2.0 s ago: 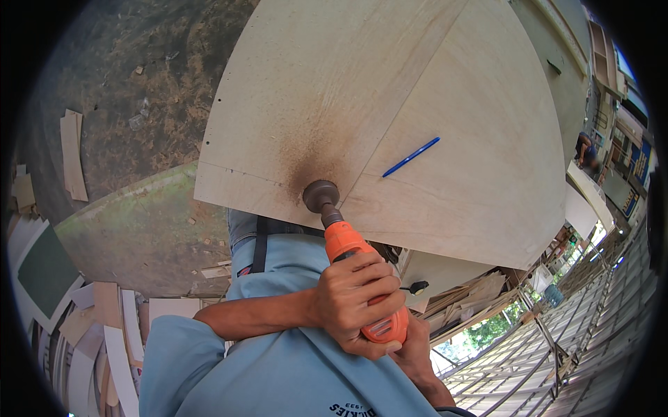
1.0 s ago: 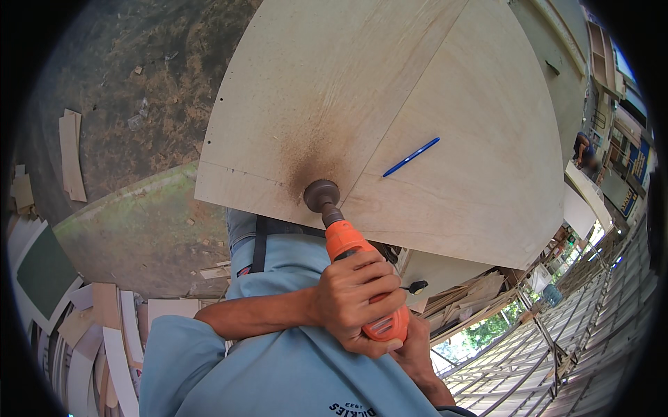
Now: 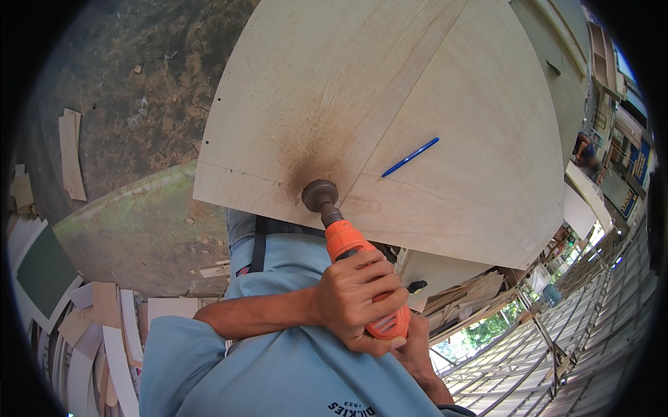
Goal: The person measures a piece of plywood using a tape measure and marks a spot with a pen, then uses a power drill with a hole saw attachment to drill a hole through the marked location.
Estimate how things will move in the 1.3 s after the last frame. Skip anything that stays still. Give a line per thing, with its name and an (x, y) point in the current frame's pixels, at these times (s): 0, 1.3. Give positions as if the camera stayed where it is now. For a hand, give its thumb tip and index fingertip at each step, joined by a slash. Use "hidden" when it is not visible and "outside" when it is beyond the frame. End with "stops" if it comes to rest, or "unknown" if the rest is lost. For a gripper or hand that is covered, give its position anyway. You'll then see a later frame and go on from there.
left hand: (400, 334)/(400, 294) (396, 340)/(405, 307)
right hand: (370, 336)/(381, 308) (359, 343)/(368, 326)

